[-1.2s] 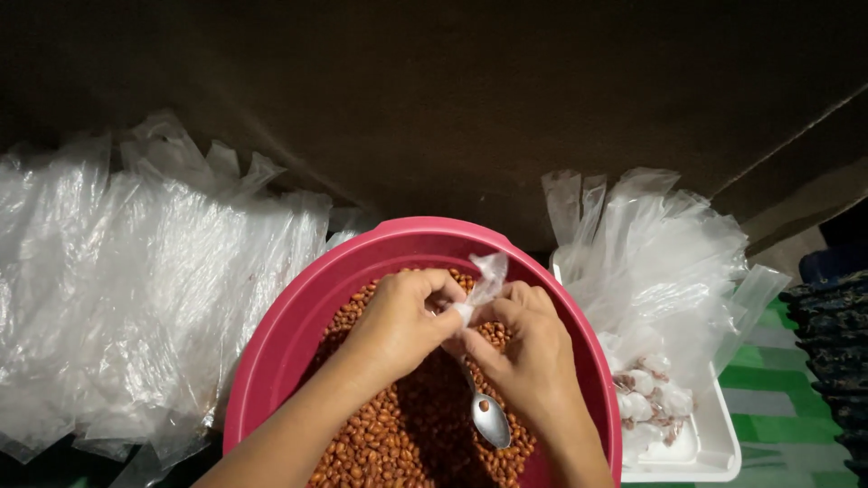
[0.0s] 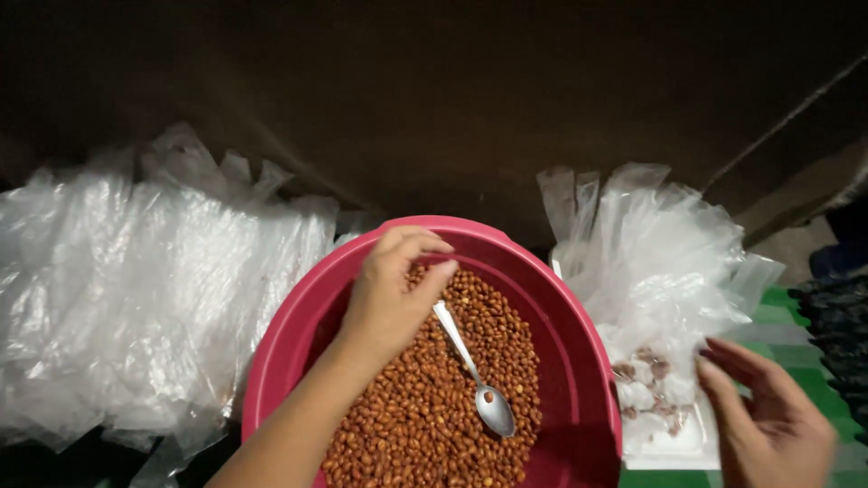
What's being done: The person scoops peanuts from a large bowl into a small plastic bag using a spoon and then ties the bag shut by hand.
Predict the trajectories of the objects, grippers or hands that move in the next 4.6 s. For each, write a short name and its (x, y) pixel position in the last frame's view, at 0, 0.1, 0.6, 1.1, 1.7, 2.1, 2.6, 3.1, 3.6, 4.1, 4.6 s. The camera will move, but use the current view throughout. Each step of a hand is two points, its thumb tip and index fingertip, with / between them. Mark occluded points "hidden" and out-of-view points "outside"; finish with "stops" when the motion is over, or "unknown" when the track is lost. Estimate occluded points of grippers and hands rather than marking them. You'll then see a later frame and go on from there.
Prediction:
metal spoon: (477, 378) (477, 378) (469, 362) (493, 331) (486, 338) (484, 338) (512, 338) (628, 267) (614, 225) (566, 246) (565, 297)
small clear plastic bag: hidden hidden hidden hidden (269, 239) (275, 198) (417, 292) (438, 315) (458, 326) (453, 328) (453, 318)
left hand: (450, 263)/(453, 253) (460, 269)/(462, 259) (443, 255)/(441, 247) (271, 246)/(263, 242) (278, 238)/(268, 234) (285, 189)/(277, 187) (436, 291)/(436, 277) (456, 313)/(459, 312) (465, 317)/(460, 342) (466, 315)/(478, 328) (465, 315)/(478, 302)
right hand: (692, 358)/(704, 342) (668, 357)/(663, 347) (467, 343)/(467, 317) (490, 325)/(483, 332) (484, 320)/(483, 334) (480, 320)/(479, 341) (530, 302)/(524, 310) (674, 229)/(663, 225) (656, 176)/(649, 172) (592, 208)/(585, 204) (580, 266)/(577, 266)

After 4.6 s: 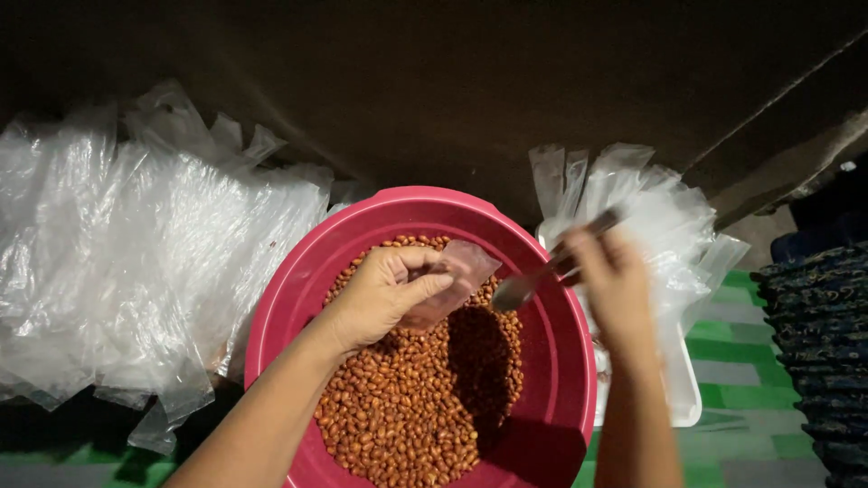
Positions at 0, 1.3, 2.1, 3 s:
metal spoon: (549, 267) (607, 193) (472, 362) (472, 362)
small clear plastic bag: (445, 285) (446, 295) (445, 285) (495, 281)
left hand: (456, 281)/(468, 270) (452, 292)/(463, 279) (456, 282)/(466, 267) (472, 285)/(464, 314)
right hand: (564, 238)/(561, 240) (678, 137)/(654, 146) (493, 277)/(493, 225) (640, 221)/(633, 234)

